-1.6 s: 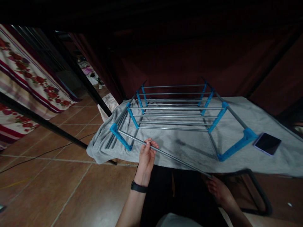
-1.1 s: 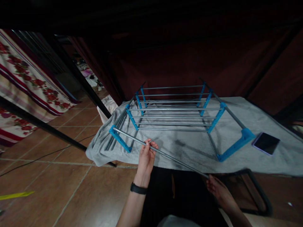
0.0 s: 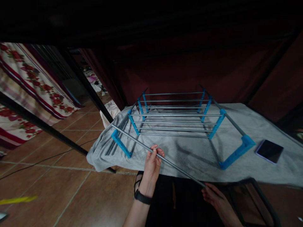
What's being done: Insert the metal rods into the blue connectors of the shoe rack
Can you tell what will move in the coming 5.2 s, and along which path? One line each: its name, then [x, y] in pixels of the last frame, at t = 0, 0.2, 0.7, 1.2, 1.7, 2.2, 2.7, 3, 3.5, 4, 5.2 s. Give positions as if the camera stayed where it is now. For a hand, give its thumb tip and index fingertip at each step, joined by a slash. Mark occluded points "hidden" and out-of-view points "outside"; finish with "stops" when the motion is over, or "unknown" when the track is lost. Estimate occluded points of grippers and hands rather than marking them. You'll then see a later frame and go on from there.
silver metal rod: [158, 155] [158, 154] [158, 151] [155, 149] [155, 145] [154, 142] [155, 143] [156, 142] [159, 152] [176, 165] [177, 167]
left hand: [157, 149]/[156, 147] [159, 149]/[159, 147] [167, 154]/[166, 151] [167, 153]/[164, 150] [176, 160]/[174, 157] [183, 166]/[179, 161] [186, 169]/[182, 162] [188, 171]/[183, 164] [172, 157]/[169, 153] [149, 151]/[148, 149] [146, 157]/[145, 157]
right hand: [207, 188]/[205, 187] [206, 187]/[203, 190] [200, 182]/[200, 201] [197, 187]/[194, 190] [195, 181]/[190, 190] [193, 184]/[191, 186] [197, 181]/[192, 187] [196, 184]/[193, 184] [206, 185]/[206, 186] [229, 190]/[230, 189] [229, 184]/[230, 180]

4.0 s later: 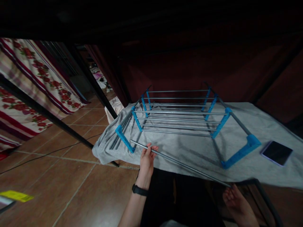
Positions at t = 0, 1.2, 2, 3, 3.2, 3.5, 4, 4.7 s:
silver metal rod: [177, 162] [178, 164] [178, 164] [175, 157] stops
left hand: [151, 146]/[150, 145] [148, 152]/[147, 153] [147, 153]/[147, 153] [175, 156]/[176, 154] [204, 162]/[208, 160] [215, 168]/[223, 165] [211, 166]/[221, 165] [214, 167]/[224, 165]
right hand: [230, 189]/[232, 188] [230, 183]/[232, 179] [230, 182]/[232, 178] [228, 169]/[229, 172] [228, 168]/[227, 171] [227, 168]/[226, 168] [225, 170]/[222, 162] [226, 170]/[223, 163]

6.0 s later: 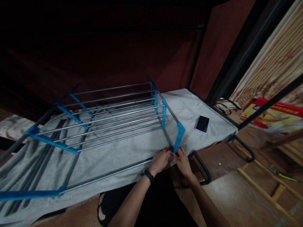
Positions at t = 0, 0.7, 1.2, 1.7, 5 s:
silver metal rod: [124, 169] [123, 170] [123, 170] [126, 169] [118, 173]
right hand: [175, 154]/[173, 153] [175, 154]/[173, 150] [175, 154]/[173, 150] [174, 156]/[173, 152] [131, 184]/[134, 176]

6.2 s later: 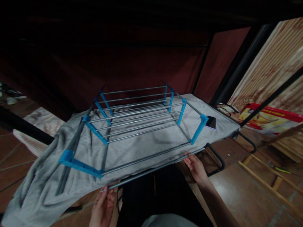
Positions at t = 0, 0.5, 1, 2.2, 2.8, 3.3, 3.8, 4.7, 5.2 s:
silver metal rod: [160, 167] [163, 166] [163, 165] [155, 160] [155, 162] [158, 162] [159, 164] [146, 161] [131, 135]
left hand: [110, 188]/[107, 188] [127, 176]/[124, 175] [129, 171]/[128, 170] [129, 172]/[128, 168] [125, 180]/[125, 175] unknown
right hand: [189, 155]/[190, 156] [190, 157]/[191, 157] [190, 159]/[191, 159] [185, 151]/[186, 153] [192, 145]/[190, 144] [191, 148]/[189, 148] [193, 149]/[191, 149] [187, 171]/[188, 169] [169, 174]/[170, 173]

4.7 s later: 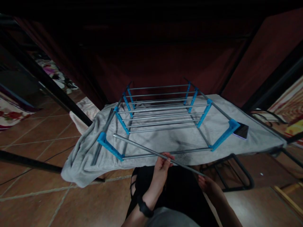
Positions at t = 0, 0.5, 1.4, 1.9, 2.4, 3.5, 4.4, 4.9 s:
silver metal rod: [161, 156] [151, 129] [185, 161] [193, 162] [191, 161] [175, 163] [172, 164] [168, 154]
left hand: [171, 159]/[169, 155] [174, 157]/[172, 149] [158, 166]/[166, 160] [145, 162]/[150, 160] [144, 159]/[140, 158] [130, 163]/[129, 162] [160, 158]/[158, 157] [174, 157]/[171, 155]
right hand: [203, 177]/[204, 175] [183, 174]/[183, 173] [212, 161]/[212, 159] [217, 163]/[219, 163] [215, 164]/[217, 163] [225, 161]/[229, 160] unknown

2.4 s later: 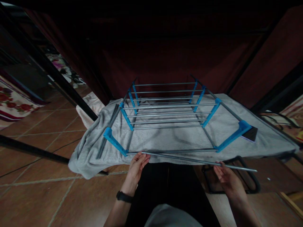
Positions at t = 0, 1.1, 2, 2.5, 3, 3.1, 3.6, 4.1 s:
silver metal rod: [195, 161] [178, 162] [176, 162] [172, 152] [165, 144] [163, 143] [155, 122] [168, 113]
left hand: [147, 156]/[144, 154] [133, 159]/[132, 157] [164, 156]/[161, 154] [178, 156]/[175, 153] [180, 155]/[178, 153] [180, 155]/[178, 153] [179, 158]/[179, 154] [168, 155]/[170, 152]
right hand: [220, 165]/[222, 164] [231, 162]/[235, 162] unknown

